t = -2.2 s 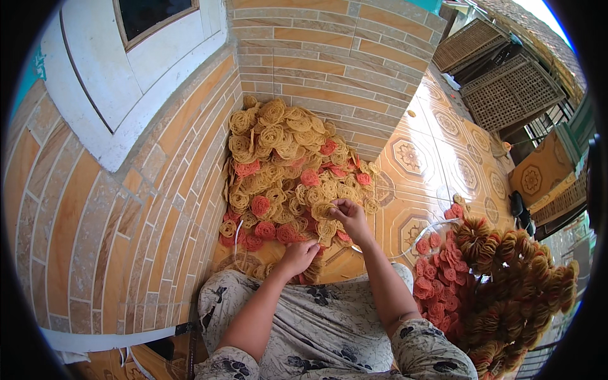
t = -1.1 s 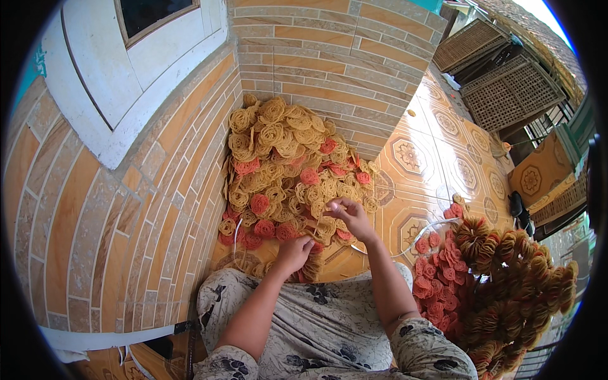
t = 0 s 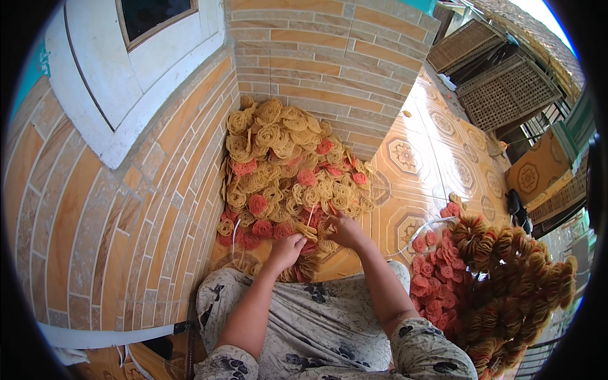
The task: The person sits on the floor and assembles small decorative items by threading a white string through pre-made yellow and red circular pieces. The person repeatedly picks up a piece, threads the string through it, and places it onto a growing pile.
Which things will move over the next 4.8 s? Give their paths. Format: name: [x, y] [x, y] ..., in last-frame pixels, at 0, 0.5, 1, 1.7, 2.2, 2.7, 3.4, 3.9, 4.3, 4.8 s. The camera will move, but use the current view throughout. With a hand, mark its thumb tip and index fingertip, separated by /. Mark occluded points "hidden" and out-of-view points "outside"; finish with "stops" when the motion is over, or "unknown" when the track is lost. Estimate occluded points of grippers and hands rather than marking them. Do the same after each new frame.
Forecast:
yellow coiled disc: [326, 227] [328, 209] [326, 208] [315, 229] hidden hidden hidden hidden hidden hidden
red coiled disc: [341, 234] [341, 234] [341, 234] [341, 234] [338, 218] [328, 228] stops
yellow coiled disc: hidden hidden hidden hidden hidden [331, 210] [316, 230] hidden hidden hidden
left hand: [307, 239]/[304, 239] [312, 245]/[310, 246] [313, 244]/[312, 244] [310, 241]/[308, 241] [315, 245]/[312, 246] [316, 246]/[313, 246] [306, 234]/[304, 221] [313, 235]/[312, 233] [298, 230]/[300, 230] [301, 230]/[302, 231]
right hand: [324, 232]/[327, 225] [335, 210]/[338, 211] [334, 209]/[339, 209] [337, 225]/[338, 218] [344, 211]/[343, 210] [339, 210]/[336, 208] [327, 214]/[329, 208] [330, 203]/[341, 202] [319, 202]/[323, 191] [319, 201]/[321, 199]

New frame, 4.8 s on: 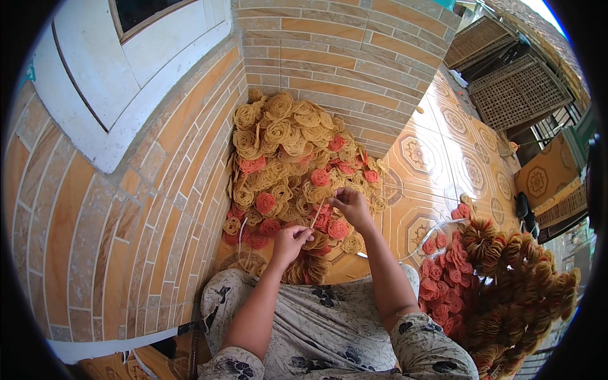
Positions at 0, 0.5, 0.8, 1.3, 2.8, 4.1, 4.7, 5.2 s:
red coiled disc: [337, 229] [337, 229] [337, 229] [337, 229] [337, 229] [337, 229] [341, 225] [340, 203]
yellow coiled disc: hidden hidden [338, 214] [333, 197] [312, 228] hidden hidden hidden
yellow coiled disc: hidden hidden hidden hidden [354, 192] [342, 206] [324, 228] hidden
right hand: [330, 200]/[332, 198] [331, 209]/[332, 197] [335, 216]/[339, 208] [342, 192]/[338, 203] [342, 198]/[348, 199] [346, 212]/[345, 209] [346, 225]/[344, 217] [347, 212]/[343, 208]

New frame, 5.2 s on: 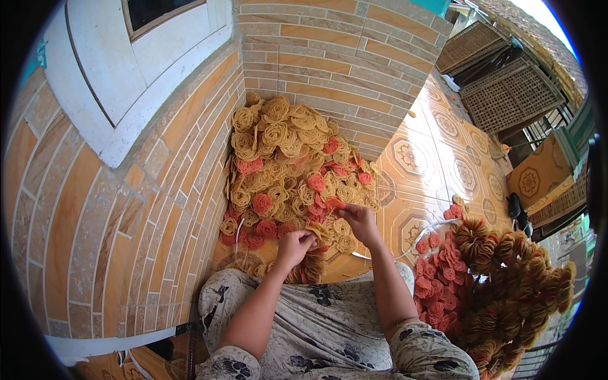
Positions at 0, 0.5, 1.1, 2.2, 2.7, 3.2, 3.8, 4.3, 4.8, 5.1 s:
white string threaded with yellow and red discs: [304, 270] [306, 269] [305, 270] [306, 268] [294, 270] [315, 264] [285, 254] [306, 276] [310, 270] [313, 265]
yellow coiled disc: hidden hidden hidden hidden hidden hidden [330, 226] [330, 226] [330, 223] [345, 210]
left hand: [314, 236]/[313, 237] [313, 236]/[312, 237] [314, 235]/[313, 235] [309, 235]/[307, 234] [241, 226]/[236, 223] [331, 234]/[328, 221] [291, 227]/[292, 225] [305, 259]/[305, 265] [313, 242]/[315, 248] [323, 236]/[324, 238]
right hand: [342, 212]/[338, 209] [343, 206]/[345, 205] [342, 205]/[344, 202] [328, 209]/[332, 214] [341, 209]/[343, 215] [341, 215]/[343, 219] [339, 230]/[343, 216] [334, 239]/[339, 225] [332, 229]/[336, 218] [342, 216]/[342, 210]

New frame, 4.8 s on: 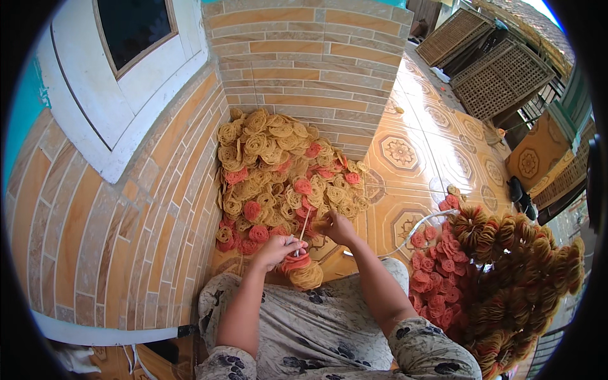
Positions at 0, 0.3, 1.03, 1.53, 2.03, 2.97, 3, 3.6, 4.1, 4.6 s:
yellow coiled disc: [321, 225] [335, 211] [326, 202] [328, 200] [329, 199] [324, 203] [324, 204] [316, 230] hidden hidden
left hand: [302, 243]/[306, 249] [314, 238]/[316, 239] stops
right hand: [324, 230]/[327, 219] [333, 217]/[333, 211] [327, 212]/[326, 200] [334, 201]/[330, 200] [336, 198]/[330, 201] [331, 203]/[335, 207] [331, 203]/[334, 207] [343, 207]/[346, 203] [344, 194]/[331, 198] [339, 196]/[326, 202]

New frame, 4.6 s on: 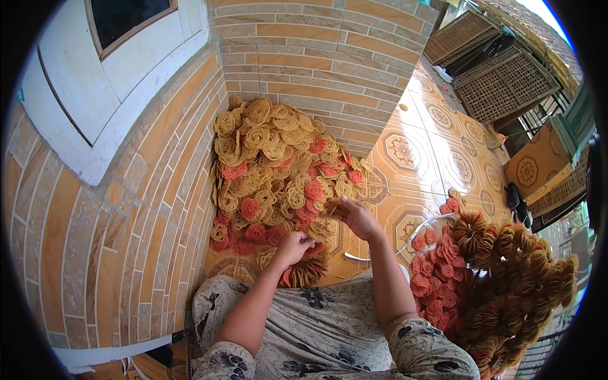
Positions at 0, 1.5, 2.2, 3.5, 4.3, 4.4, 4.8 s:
yellow coiled disc: [335, 207] [314, 223] hidden hidden hidden hidden hidden
yellow coiled disc: hidden [341, 206] [329, 203] [305, 215] hidden hidden hidden
red coiled disc: [313, 190] [313, 190] [313, 190] [317, 195] [315, 202] [302, 207] [302, 213]
left hand: [314, 241]/[313, 241] [308, 238]/[307, 240] [310, 239]/[309, 240] [301, 232]/[299, 240] [298, 230]/[301, 236] [291, 232]/[294, 235] [290, 235]/[289, 240]
right hand: [344, 197]/[329, 201] [337, 215]/[339, 204] [339, 203]/[337, 204] [325, 190]/[321, 193] [322, 194]/[318, 189] [318, 197]/[317, 193] [323, 196]/[325, 196]

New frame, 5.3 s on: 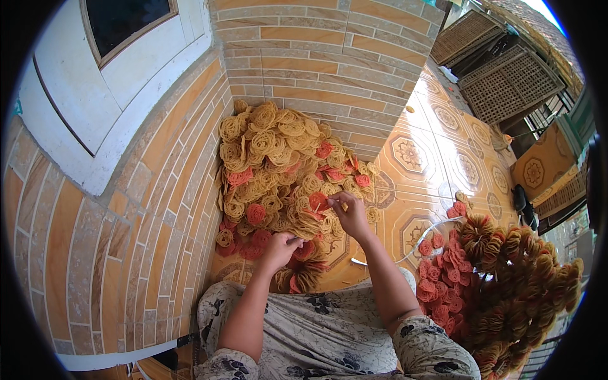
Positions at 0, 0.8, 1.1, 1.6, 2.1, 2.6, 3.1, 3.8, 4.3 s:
white string threaded with yellow and red discs: [302, 274] [301, 274] [301, 278] [325, 284] [330, 288] [313, 279] [318, 270] [319, 266] [312, 270]
red coiled disc: [319, 202] [322, 215] [374, 235] [394, 239] [358, 260] hidden hidden hidden hidden
red coiled disc: hidden hidden hidden hidden hidden hidden hidden [333, 239] [349, 213]
left hand: [299, 241]/[299, 246] [305, 236]/[302, 228] [224, 222]/[236, 228] [302, 231]/[303, 224] [366, 263]/[366, 240] [352, 261]/[349, 242] [296, 234]/[298, 230] [307, 241]/[303, 235] [303, 231]/[304, 235]
right hand: [330, 200]/[330, 200] [328, 211]/[335, 199] [384, 225]/[393, 220] [401, 231]/[408, 230] [374, 254]/[379, 263] [380, 247]/[388, 261] [345, 234]/[343, 230] [339, 234]/[343, 234] [357, 208]/[359, 214]

